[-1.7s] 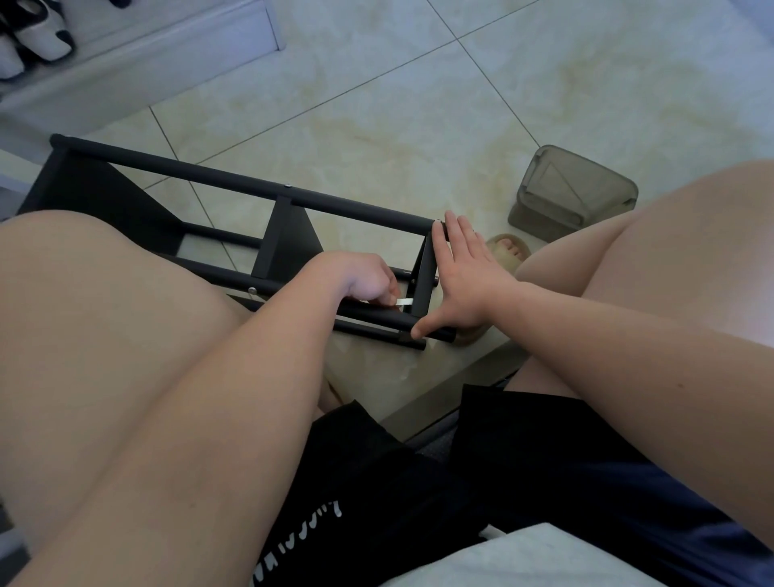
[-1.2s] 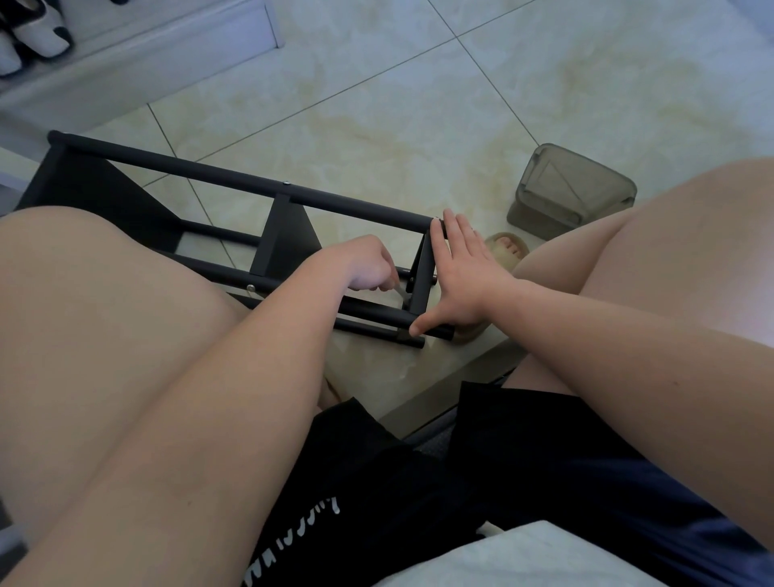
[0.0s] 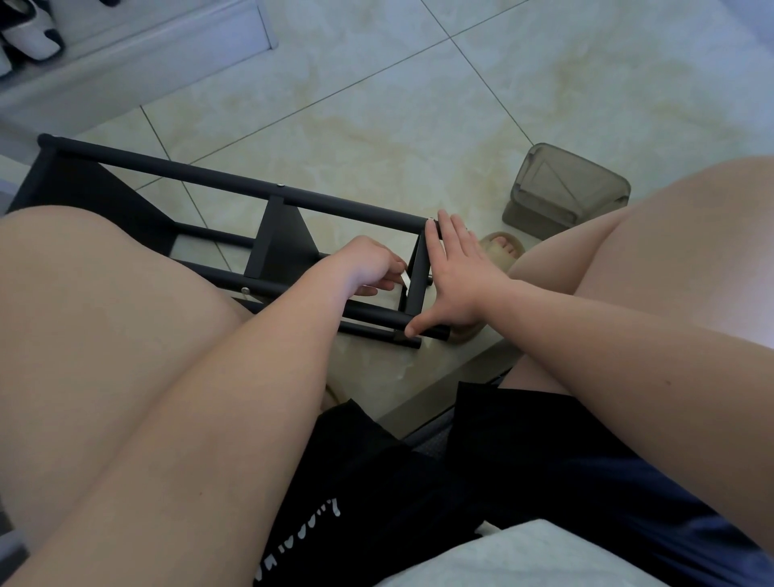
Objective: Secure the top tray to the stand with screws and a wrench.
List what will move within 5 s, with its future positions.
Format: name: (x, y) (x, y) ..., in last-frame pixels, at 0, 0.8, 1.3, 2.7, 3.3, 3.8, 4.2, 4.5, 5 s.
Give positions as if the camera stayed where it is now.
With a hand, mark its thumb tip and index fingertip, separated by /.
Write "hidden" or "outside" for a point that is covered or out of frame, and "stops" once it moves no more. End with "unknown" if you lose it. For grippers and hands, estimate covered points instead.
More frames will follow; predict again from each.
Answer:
small silver wrench: (404, 277) (404, 283) (400, 286) (395, 301) (403, 281) (406, 271) (405, 283) stops
left hand: (399, 264)/(406, 267) (396, 271)/(403, 278) (390, 273)/(398, 280) (382, 299)/(387, 304) (405, 271)/(406, 273) (402, 263)/(408, 263) (403, 274)/(407, 280) (400, 268)/(405, 274) (399, 267)/(404, 274)

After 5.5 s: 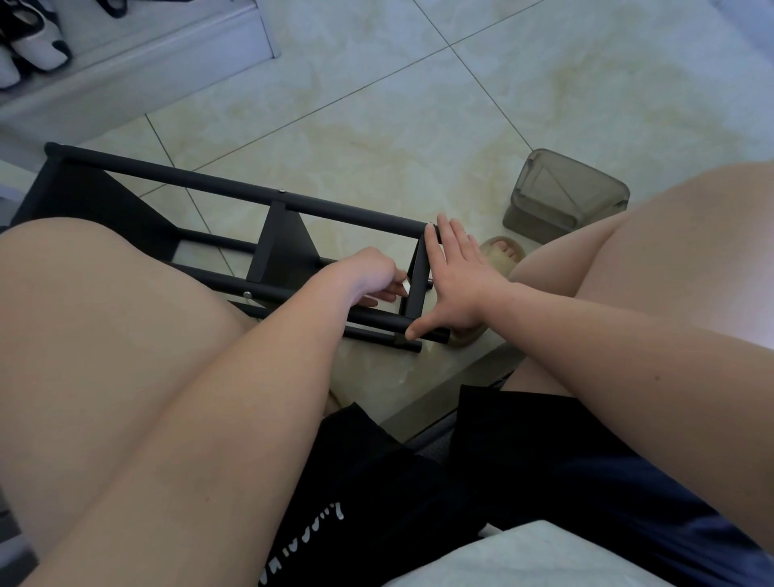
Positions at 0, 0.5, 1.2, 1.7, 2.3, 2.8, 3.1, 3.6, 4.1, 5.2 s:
small silver wrench: (405, 284) (404, 286) (399, 294) (397, 302) (390, 295) (401, 274) (406, 271) (404, 280) (406, 281) (396, 294)
left hand: (399, 272)/(405, 281) (396, 276)/(404, 284) (391, 283)/(395, 292) (386, 298)/(389, 307) (375, 291)/(389, 296) (400, 268)/(401, 265) (401, 258)/(406, 262) (397, 264)/(403, 268) (401, 268)/(406, 273) (387, 285)/(393, 293)

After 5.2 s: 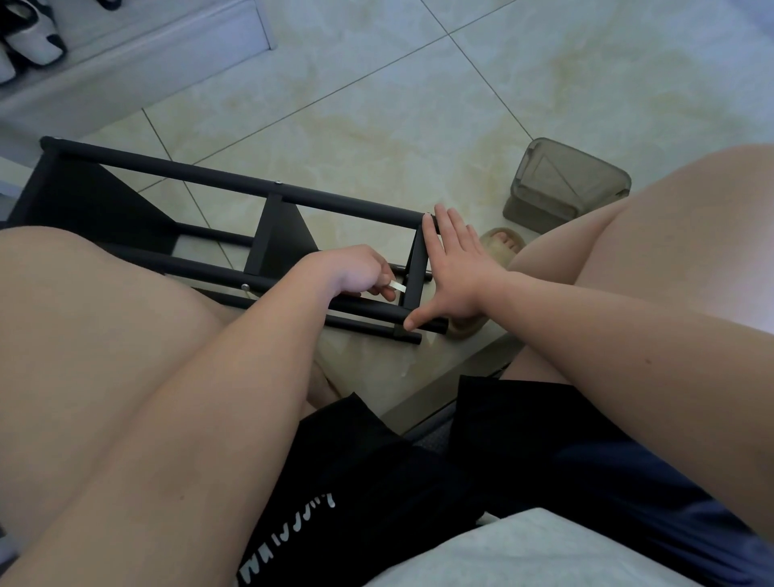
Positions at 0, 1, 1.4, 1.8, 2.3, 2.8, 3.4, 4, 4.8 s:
black three-tier metal stand: (253, 238) (244, 229) (258, 197) (282, 196) (321, 202) (321, 194) stops
small silver wrench: (395, 286) (341, 184) (298, 180) (323, 180) (344, 197) (337, 195) (345, 207) (347, 189) (353, 190)
left hand: (385, 276)/(392, 285) (317, 187)/(323, 183) (281, 183)/(289, 193) (300, 184)/(311, 192) (322, 202)/(329, 210) (318, 201)/(331, 202) (337, 211)/(346, 202) (344, 179)/(342, 176) (345, 179)/(349, 184)
right hand: (396, 325)/(428, 211) (414, 276)/(424, 165) (443, 178)/(432, 123) (371, 212)/(362, 196) (418, 207)/(409, 199) (381, 240)/(360, 143) (367, 220)/(349, 136) (365, 224)/(350, 142) (365, 223)/(351, 143)

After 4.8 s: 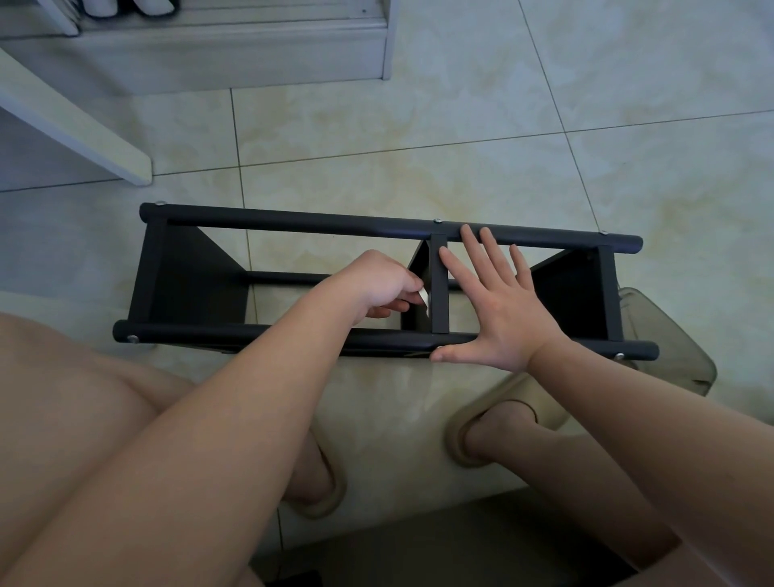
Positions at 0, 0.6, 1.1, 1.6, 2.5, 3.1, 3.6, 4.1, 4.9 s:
small silver wrench: (423, 294) (425, 294) (422, 299) (417, 306) (417, 320) (423, 292) (423, 279) (423, 289) (421, 300)
left hand: (419, 279)/(422, 285) (420, 281)/(424, 287) (412, 286)/(418, 295) (402, 297)/(411, 306) (398, 328)/(406, 329) (415, 283)/(427, 286) (418, 265)/(425, 268) (415, 271)/(423, 276) (412, 285)/(416, 296)

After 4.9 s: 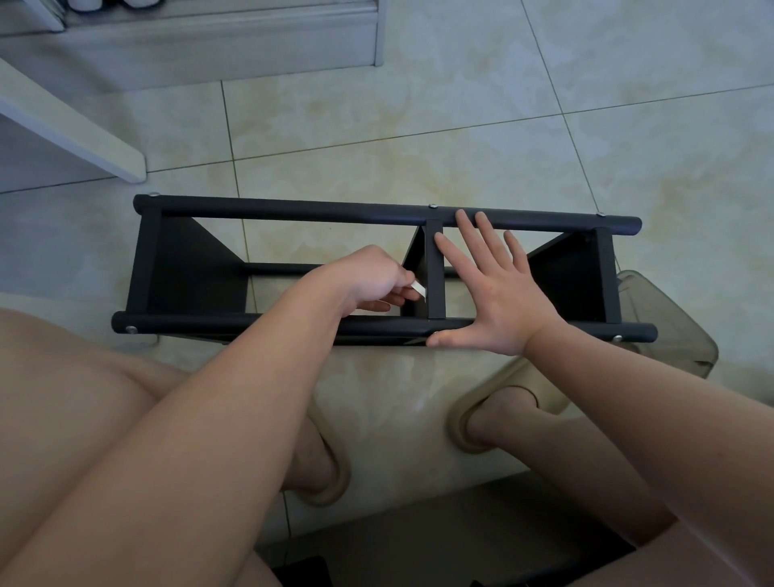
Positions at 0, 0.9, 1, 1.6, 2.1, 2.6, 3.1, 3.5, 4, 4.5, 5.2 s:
small silver wrench: (417, 288) (414, 303) (413, 305) (410, 297) (411, 276) (416, 271) (416, 278) (419, 279) (415, 288) (413, 296) (414, 306)
left hand: (408, 273)/(413, 284) (402, 303)/(405, 310) (403, 305)/(404, 312) (399, 289)/(408, 296) (410, 264)/(410, 263) (410, 251)/(414, 260) (411, 260)/(412, 266) (414, 263)/(418, 272) (402, 275)/(409, 284) (401, 293)/(408, 302) (402, 310)/(407, 312)

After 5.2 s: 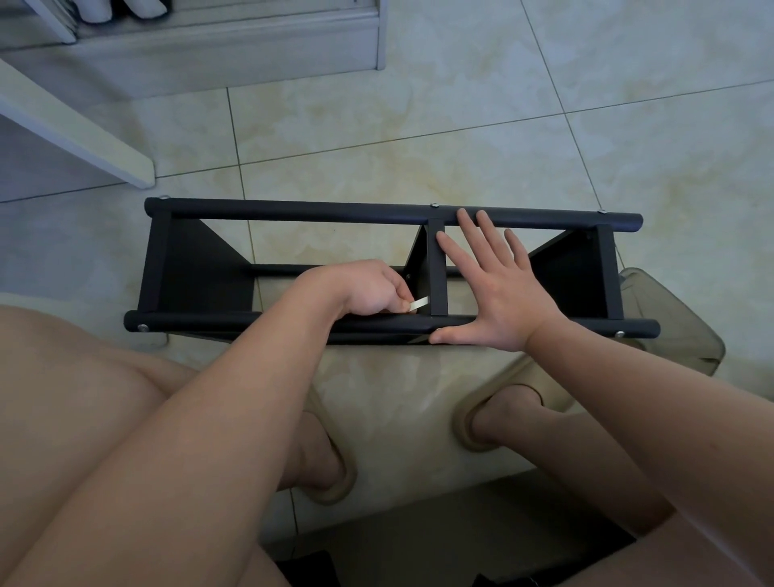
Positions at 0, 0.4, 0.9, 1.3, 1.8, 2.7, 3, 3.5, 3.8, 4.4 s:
black three-tier metal stand: (391, 274) (386, 274) (396, 269) (375, 226) (363, 191) (365, 201) (367, 195) (359, 192) stops
small silver wrench: (417, 304) (410, 209) (403, 190) (389, 135) (382, 219) (382, 198) (359, 205) (376, 247) (383, 243) (382, 231)
left hand: (405, 308)/(410, 309) (376, 207)/(378, 219) (379, 181)/(377, 191) (364, 137)/(365, 141) (358, 216)/(357, 223) (349, 187)/(344, 202) (339, 194)/(340, 200) (362, 246)/(372, 245) (379, 241)/(385, 239) (383, 225)/(383, 227)
right hand: (428, 336)/(442, 232) (451, 281)/(457, 200) (504, 223)/(496, 215) (490, 168)/(488, 161) (460, 243)/(459, 237) (422, 256)/(428, 196) (400, 274)/(407, 202) (385, 269)/(386, 200) stops

